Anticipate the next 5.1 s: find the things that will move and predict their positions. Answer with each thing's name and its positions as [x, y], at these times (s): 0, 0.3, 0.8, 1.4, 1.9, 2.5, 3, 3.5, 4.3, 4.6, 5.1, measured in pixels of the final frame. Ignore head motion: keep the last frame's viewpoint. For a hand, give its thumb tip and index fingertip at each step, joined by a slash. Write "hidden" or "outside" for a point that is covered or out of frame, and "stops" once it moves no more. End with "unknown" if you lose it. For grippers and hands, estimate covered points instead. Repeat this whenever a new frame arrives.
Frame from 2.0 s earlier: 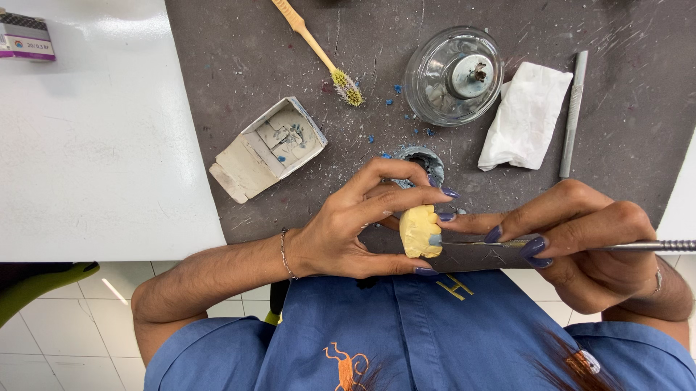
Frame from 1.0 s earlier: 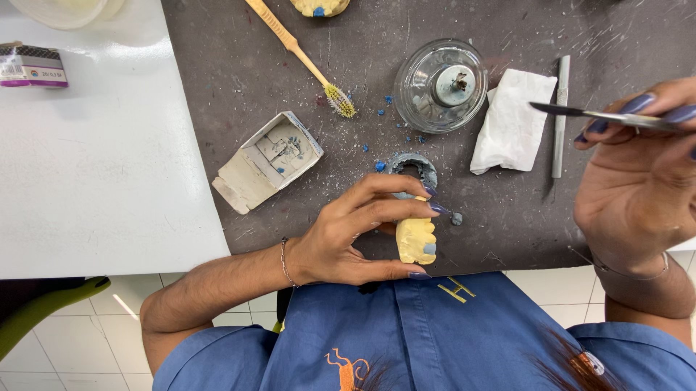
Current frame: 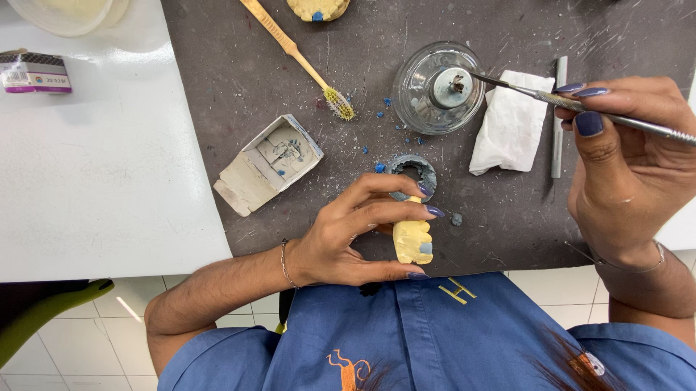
yellow dental cast with gray-blue wax tooth: [412, 239] [412, 238] [402, 231] [406, 231] [408, 223] [408, 227] [404, 220] stops
double-ended steel wax spatula: [607, 114] [607, 113] [589, 135] [528, 132] [591, 120] [613, 81] [569, 216] stops
left hand: [417, 273]/[428, 215] [418, 273]/[427, 214] [410, 263]/[411, 203] [412, 263]/[416, 203] [415, 256]/[417, 195] [414, 258]/[416, 192] stops
right hand: [581, 115]/[594, 107] [582, 115]/[593, 109] [579, 140]/[611, 122] [506, 147]/[531, 124] [562, 133]/[562, 121] [586, 92]/[598, 81] [529, 225]/[532, 210] [526, 227]/[529, 211] [522, 225]/[530, 211] [525, 222]/[532, 207] [527, 221]/[534, 206]

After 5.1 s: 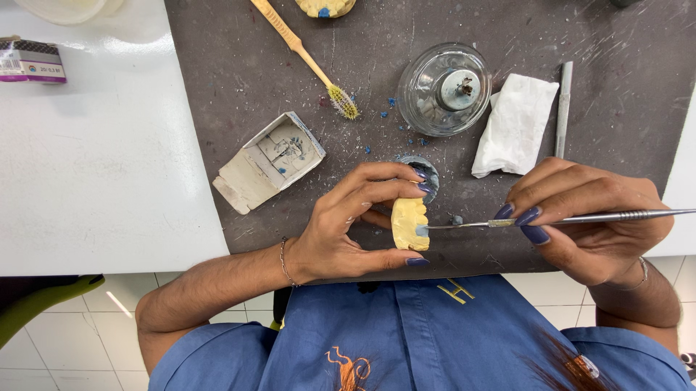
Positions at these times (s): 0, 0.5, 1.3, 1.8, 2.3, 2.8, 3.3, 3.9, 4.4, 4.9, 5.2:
yellow dental cast with gray-blue wax tooth: [410, 224] [411, 225] [413, 225] [412, 225] [412, 225] [413, 225] [413, 225] [415, 230] [417, 235] [419, 236] [419, 241]
double-ended steel wax spatula: [571, 219] [571, 220] [576, 226] [575, 229] [574, 225] [576, 223] [578, 222] [586, 184] [592, 154] [545, 132] [543, 132]
left hand: [416, 259]/[418, 192] [417, 260]/[420, 193] [418, 258]/[422, 191] [418, 258]/[422, 193] [418, 257]/[422, 192] [418, 257]/[422, 192] [418, 257]/[422, 191] [418, 263]/[423, 204] [419, 270]/[424, 213] [421, 272]/[425, 213] [420, 275]/[425, 217]
right hand: [531, 227]/[539, 212] [530, 226]/[537, 211] [529, 232]/[538, 218] [529, 236]/[539, 223] [533, 234]/[545, 220] [533, 231]/[544, 218] [533, 226]/[545, 214] outside/[656, 199] [558, 136]/[572, 135] [529, 144]/[526, 130] [528, 143]/[522, 130]

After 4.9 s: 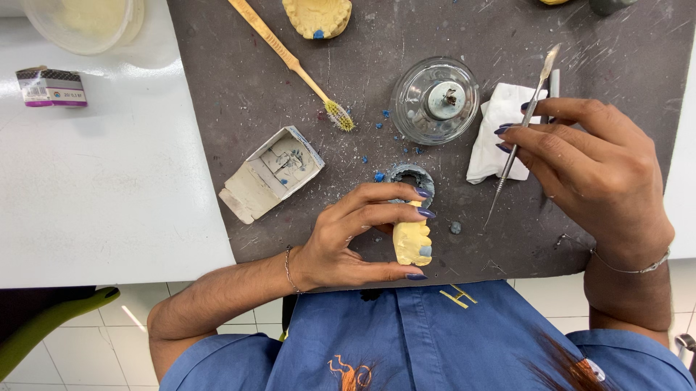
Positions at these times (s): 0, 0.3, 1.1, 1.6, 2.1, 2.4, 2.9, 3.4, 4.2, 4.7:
yellow dental cast with gray-blue wax tooth: [412, 240] [412, 244] [410, 256] [412, 271] [406, 272] [395, 256] [394, 229] [394, 224] [401, 249] [417, 245]
double-ended steel wax spatula: [520, 136] [518, 136] [502, 142] [456, 143] stops
craft knife with gray metal handle: [555, 89] [555, 89] [555, 89] [555, 89] [648, 144] [619, 302] [503, 272] [487, 285] [512, 302] [528, 317]
left hand: [416, 275]/[416, 216] [415, 278]/[416, 221] [412, 290]/[416, 228] [415, 309]/[424, 253] [414, 311]/[419, 247] [414, 294]/[405, 241] [397, 251]/[399, 201] [402, 257]/[408, 197] [406, 277]/[426, 222] [420, 274]/[440, 216]
right hand: [516, 148]/[511, 135] [515, 148]/[508, 135] [503, 159]/[495, 141] [559, 107]/[576, 107] [624, 139]/[601, 135] [564, 305]/[559, 270] [441, 241]/[451, 236] [434, 243]/[449, 233] [457, 274]/[471, 258] [466, 275]/[498, 260]

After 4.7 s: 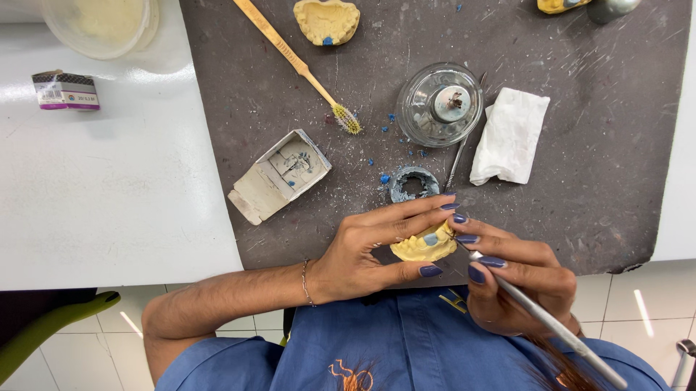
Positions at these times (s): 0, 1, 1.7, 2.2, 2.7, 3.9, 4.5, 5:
yellow dental cast with gray-blue wax tooth: [424, 243] [438, 234] [435, 232] [434, 234] [435, 235] [435, 234] [446, 246] [446, 248]
craft knife with gray metal handle: [535, 310] [526, 311] [519, 303] [514, 313] [514, 314] [510, 311] [576, 312] [580, 295]
left hand: [427, 272]/[446, 215] [440, 261]/[457, 205] [441, 264]/[452, 202] [441, 264]/[453, 204] [441, 266]/[453, 205] [440, 264]/[453, 204] [434, 281]/[456, 216] [433, 281]/[452, 221]
right hand: [472, 273]/[504, 258] [467, 277]/[486, 267] [466, 273]/[474, 258] [456, 276]/[482, 267] [454, 279]/[483, 269] [458, 275]/[487, 269] [558, 308]/[564, 283] [531, 267]/[552, 259]

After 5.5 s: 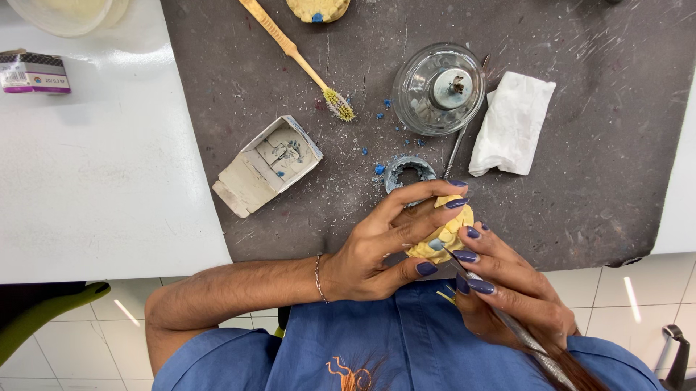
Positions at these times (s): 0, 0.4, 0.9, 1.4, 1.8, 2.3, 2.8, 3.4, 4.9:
yellow dental cast with gray-blue wax tooth: [440, 234] [439, 233] [438, 229] [437, 240] [437, 241] [438, 241] [440, 240] [439, 238] [420, 238]
craft knife with gray metal handle: [513, 326] [511, 329] [511, 326] [539, 321] [529, 325] [529, 327] [528, 328] [513, 327] [540, 305]
left hand: [433, 267]/[450, 214] [434, 267]/[450, 218] [434, 262]/[450, 212] [418, 268]/[453, 222] [421, 268]/[453, 224] [423, 268]/[454, 225] [425, 268]/[455, 223] [433, 269]/[452, 219] [436, 272]/[421, 215]
right hand: [455, 296]/[486, 283] [450, 291]/[484, 284] [450, 285]/[483, 277] [481, 290]/[514, 279] [469, 285]/[504, 277] [467, 289]/[502, 280] [467, 286]/[503, 280] [459, 291]/[495, 282] [485, 267]/[518, 258]

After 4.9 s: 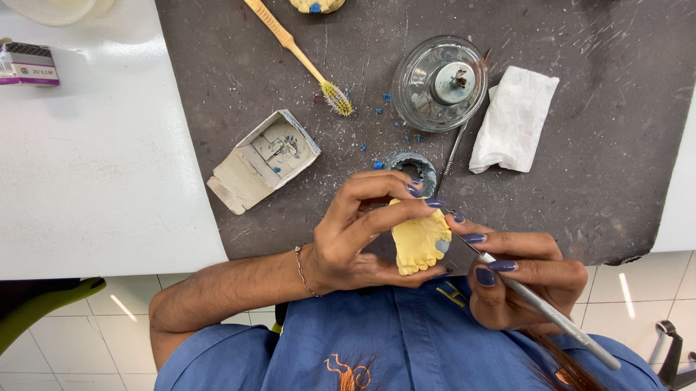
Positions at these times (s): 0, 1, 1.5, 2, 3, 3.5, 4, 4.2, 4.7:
yellow dental cast with gray-blue wax tooth: [420, 237] [432, 239] [434, 240] [434, 242] [433, 245] [433, 242] [406, 212] [404, 219] [396, 246]
craft knife with gray metal handle: [541, 305] [520, 325] [521, 327] [514, 333] [515, 337] [517, 331] [594, 313] [575, 290] [538, 290]
left hand: [435, 272]/[421, 214] [432, 275]/[442, 207] [433, 275]/[445, 207] [434, 278]/[445, 210] [434, 284]/[446, 216] [432, 279]/[444, 212] [373, 199]/[418, 193] [391, 207]/[411, 192] [388, 231]/[428, 208]
right hand: [486, 266]/[519, 257] [463, 291]/[490, 281] [457, 291]/[494, 280] [448, 291]/[484, 284] [445, 296]/[490, 291] [454, 287]/[491, 281] [525, 268]/[539, 254] [502, 259]/[510, 240] [471, 283]/[497, 267]

